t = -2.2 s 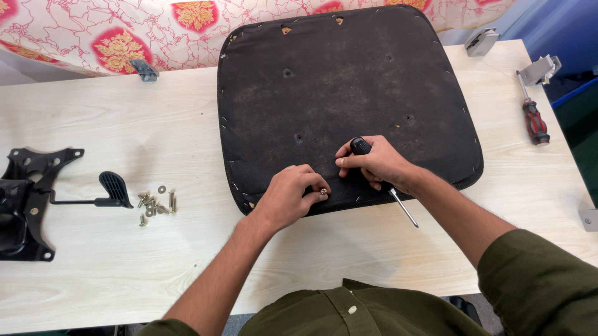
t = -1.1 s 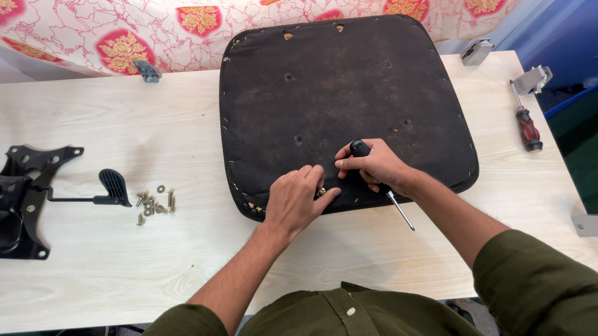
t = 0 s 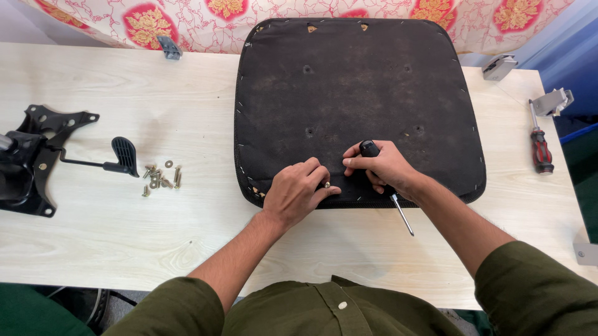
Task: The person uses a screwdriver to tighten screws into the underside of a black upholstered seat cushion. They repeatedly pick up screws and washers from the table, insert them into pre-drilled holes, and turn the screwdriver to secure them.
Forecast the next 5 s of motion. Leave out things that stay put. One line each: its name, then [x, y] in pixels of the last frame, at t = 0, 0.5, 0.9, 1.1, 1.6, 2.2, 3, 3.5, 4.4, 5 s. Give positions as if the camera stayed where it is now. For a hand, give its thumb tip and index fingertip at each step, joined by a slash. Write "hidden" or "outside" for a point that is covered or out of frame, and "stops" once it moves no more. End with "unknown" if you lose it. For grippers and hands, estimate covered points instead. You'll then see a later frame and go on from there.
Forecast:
brass-colored screw: [327, 185] [328, 185] [327, 186] [327, 186] [327, 184] [326, 186] [327, 184] [326, 183] [326, 177] [287, 158]
left hand: [338, 193]/[320, 185] [343, 191]/[319, 188] [336, 196]/[330, 176] [331, 191]/[327, 186] [335, 189]/[319, 184] [342, 191]/[319, 185] [334, 190]/[320, 187] [336, 188]/[318, 186] [334, 184]/[318, 185] [284, 160]/[283, 156]

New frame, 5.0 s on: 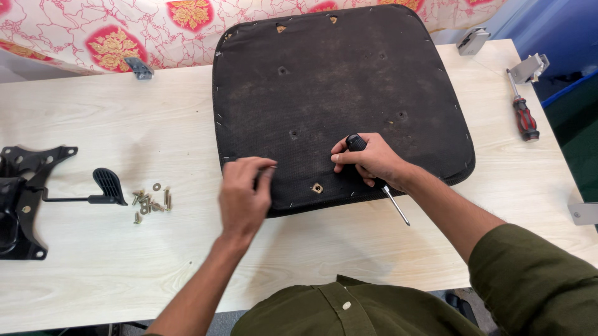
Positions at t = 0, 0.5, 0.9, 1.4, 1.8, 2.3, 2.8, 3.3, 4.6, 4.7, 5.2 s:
black upholstered seat cushion: [338, 108] [338, 108] [338, 108] [338, 108] [338, 108] [336, 109] [342, 116] [339, 124] [347, 117] stops
black-handled screwdriver: [377, 175] [377, 177] [378, 177] [378, 179] [384, 181] [448, 157] [455, 184] [446, 210] [389, 159] stops
brass-colored screw: [273, 167] [198, 182] [183, 189] [159, 207] [169, 208] hidden hidden hidden hidden hidden hidden
brass-colored screw: hidden hidden hidden hidden hidden [390, 179] [390, 179] hidden [371, 194] stops
left hand: [270, 169]/[269, 165] [201, 183]/[197, 181] [186, 192]/[181, 191] [167, 210]/[156, 206] [186, 203]/[171, 196] [259, 167]/[220, 165] [252, 168]/[218, 157] [353, 201]/[349, 185] [355, 199]/[354, 195] stops
right hand: [337, 159]/[335, 157] [336, 161]/[335, 159] [335, 161]/[336, 160] [336, 162]/[335, 161] [344, 160]/[344, 159] [403, 156]/[439, 125] [410, 179]/[453, 144] [393, 202]/[410, 170] [385, 161]/[406, 120] stops

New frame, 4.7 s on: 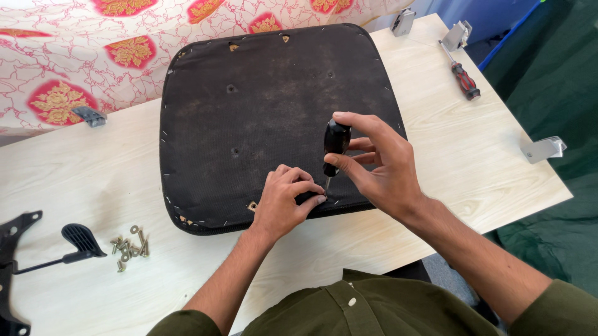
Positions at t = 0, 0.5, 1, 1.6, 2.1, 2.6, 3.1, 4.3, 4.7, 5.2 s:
black-handled screwdriver: [333, 158] [332, 157] [330, 159] [319, 159] [317, 159] [319, 157] [322, 162] [321, 167] [324, 166] [320, 170]
right hand: [331, 160]/[336, 117] [331, 158]/[337, 114] [319, 161]/[330, 123] [311, 162]/[306, 126] [304, 171]/[298, 132] [304, 163]/[302, 127] [310, 170]/[310, 139] [321, 174]/[306, 145] [314, 180]/[311, 147] [317, 181]/[305, 152]

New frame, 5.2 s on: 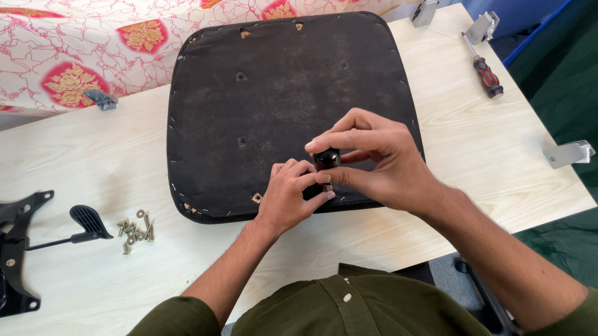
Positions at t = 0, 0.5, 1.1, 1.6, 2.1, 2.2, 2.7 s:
black-handled screwdriver: [327, 166] [327, 161] [330, 160] [331, 146] [372, 178] stops
right hand: [323, 177]/[312, 147] [319, 180]/[316, 142] [322, 171]/[317, 142] [339, 137]/[354, 84] [356, 135]/[339, 132] [354, 136]/[337, 135] [339, 146]/[333, 143]

